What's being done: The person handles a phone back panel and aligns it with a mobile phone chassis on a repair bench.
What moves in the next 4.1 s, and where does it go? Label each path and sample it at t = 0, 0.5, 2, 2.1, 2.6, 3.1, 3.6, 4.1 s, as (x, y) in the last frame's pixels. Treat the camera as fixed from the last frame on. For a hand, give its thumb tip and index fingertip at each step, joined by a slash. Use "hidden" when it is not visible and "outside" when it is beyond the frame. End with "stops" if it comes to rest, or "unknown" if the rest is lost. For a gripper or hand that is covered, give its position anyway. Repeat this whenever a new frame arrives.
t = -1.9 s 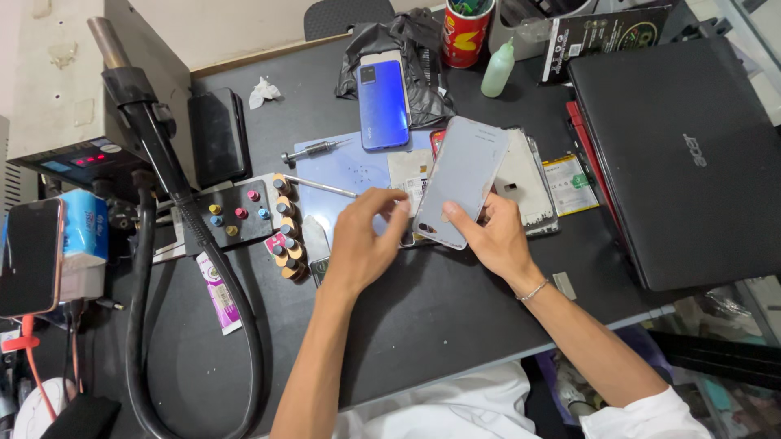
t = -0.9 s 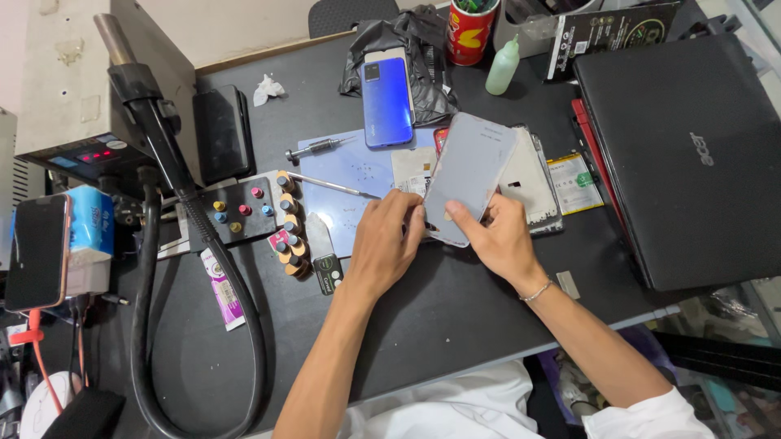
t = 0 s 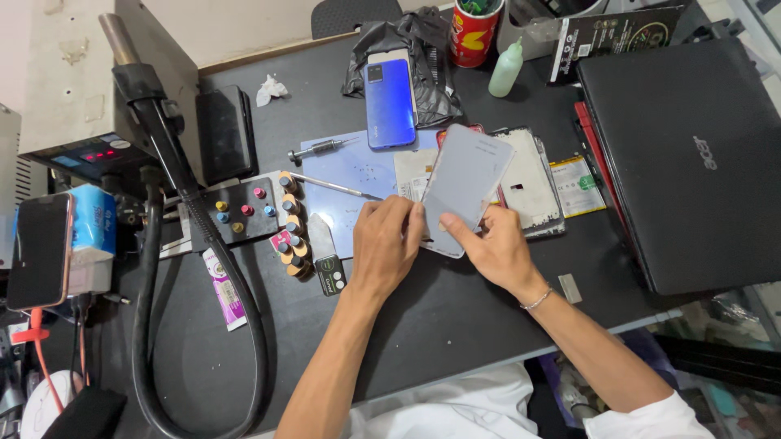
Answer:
gray phone back panel: (465, 189) (470, 183) (460, 192) (459, 193) (462, 187) (459, 192) stops

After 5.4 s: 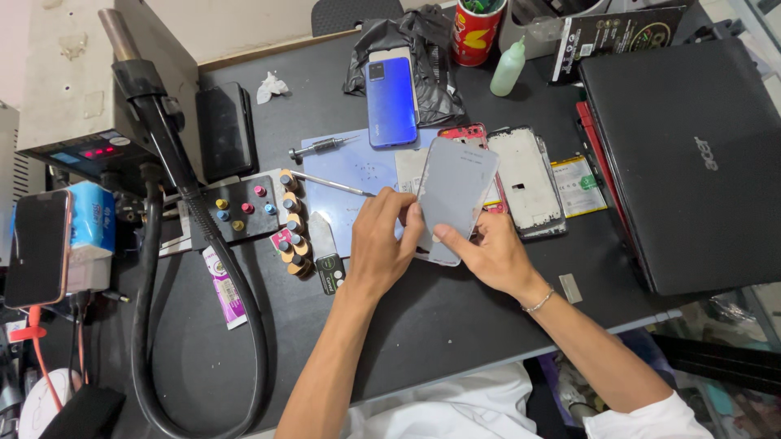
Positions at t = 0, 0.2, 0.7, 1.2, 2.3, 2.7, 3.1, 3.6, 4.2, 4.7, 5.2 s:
gray phone back panel: (453, 199) (452, 201) (449, 202) (451, 202) (449, 205) (452, 200) (443, 210) stops
right hand: (441, 232)/(436, 225) (438, 235)/(438, 229) (436, 235)/(431, 228) (437, 234)/(434, 228) (435, 239)/(435, 233) (439, 230)/(433, 224) (430, 244)/(436, 239) (435, 241)/(437, 236) (435, 237)/(434, 229) (431, 245)/(436, 240) (433, 238)/(433, 230)

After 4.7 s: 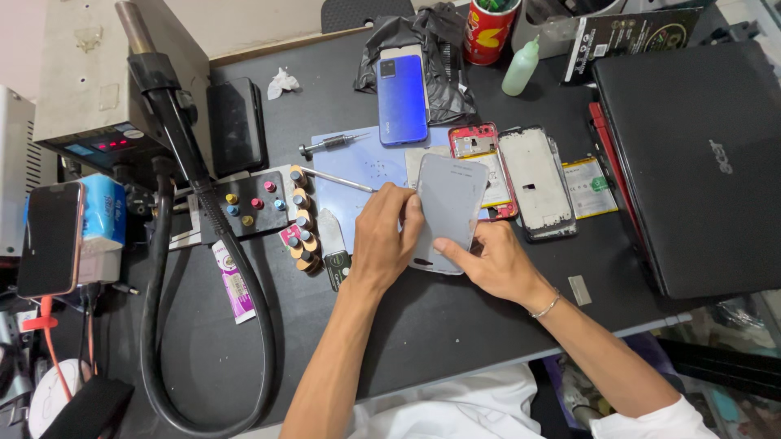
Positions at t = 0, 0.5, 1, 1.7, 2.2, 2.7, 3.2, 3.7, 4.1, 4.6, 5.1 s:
left hand: (416, 200)/(412, 199) (418, 205)/(415, 189) (406, 203)/(401, 201) (366, 185)/(366, 187) (376, 190)/(370, 197) (376, 199)/(367, 196) (411, 198)/(408, 196) (416, 203)/(413, 186) (407, 194)/(405, 199) (409, 198)/(408, 197) (410, 200)/(409, 185)

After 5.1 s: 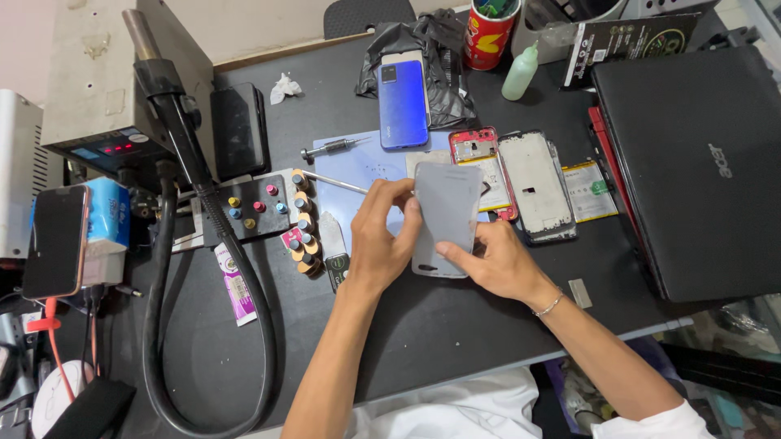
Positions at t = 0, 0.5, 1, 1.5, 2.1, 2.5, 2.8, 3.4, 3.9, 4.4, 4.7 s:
gray phone back panel: (445, 218) (440, 226) (440, 227) (441, 224) (434, 231) (439, 227) (435, 228) (435, 229) (429, 236) stops
left hand: (413, 200)/(412, 186) (405, 195)/(405, 196) (407, 201)/(407, 197) (406, 199)/(404, 187) (400, 195)/(400, 198) (407, 197)/(403, 184) (402, 195)/(398, 189) (389, 189)/(396, 186) (391, 193)/(391, 192) (389, 188)/(387, 188) (371, 181)/(368, 183)
right hand: (441, 247)/(441, 242) (437, 255)/(439, 251) (437, 256)/(441, 251) (439, 252)/(443, 248) (434, 260)/(435, 252) (438, 254)/(437, 245) (436, 255)/(439, 248) (436, 256)/(439, 251) (431, 264)/(438, 257) (435, 260)/(440, 253) (432, 260)/(452, 260)

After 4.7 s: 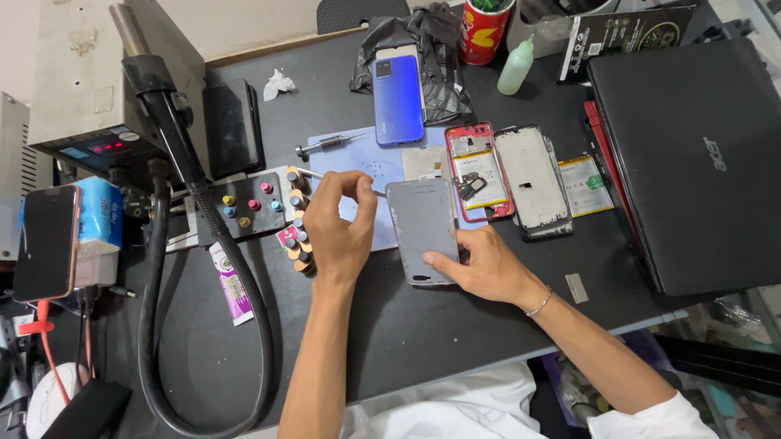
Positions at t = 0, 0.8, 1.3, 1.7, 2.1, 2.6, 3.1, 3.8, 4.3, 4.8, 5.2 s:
gray phone back panel: (423, 232) (441, 211) (432, 231) (431, 230) (434, 235) (463, 191) (466, 199) (472, 190) (470, 192) (469, 186) (466, 193)
left hand: (365, 180)/(362, 182) (368, 191)/(358, 198) (350, 173)/(350, 183) (390, 193)/(388, 194) (401, 199)/(400, 191) (406, 198)/(397, 205) (424, 204)/(415, 206) (428, 212)/(428, 205) (426, 210)/(421, 207) stops
right hand: (427, 258)/(448, 258) (452, 225)/(447, 219) (452, 221)/(441, 228) (449, 220)/(450, 226) (456, 216)/(457, 223) (479, 196)/(472, 172) (478, 196)/(469, 180) (472, 197)/(473, 174) (469, 205)/(468, 180) (460, 212)/(464, 187) (456, 218)/(460, 200)

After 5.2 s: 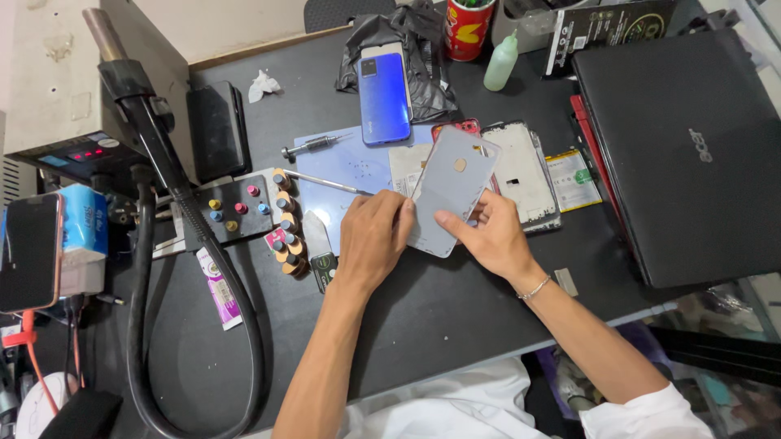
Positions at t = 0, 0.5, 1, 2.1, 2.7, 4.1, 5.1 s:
gray phone back panel: (450, 191) (450, 191) (450, 189) (453, 188) (452, 181) (424, 190) (449, 191)
left hand: (411, 205)/(404, 207) (410, 203)/(405, 201) (407, 200)/(406, 197) (404, 197)/(402, 194) (356, 182)/(348, 180) (400, 196)/(395, 177) (421, 204)/(416, 163)
right hand: (441, 217)/(444, 199) (439, 217)/(441, 199) (438, 216)/(440, 197) (438, 214)/(439, 198) (449, 206)/(453, 182) (453, 205)/(449, 204) (478, 196)/(473, 173)

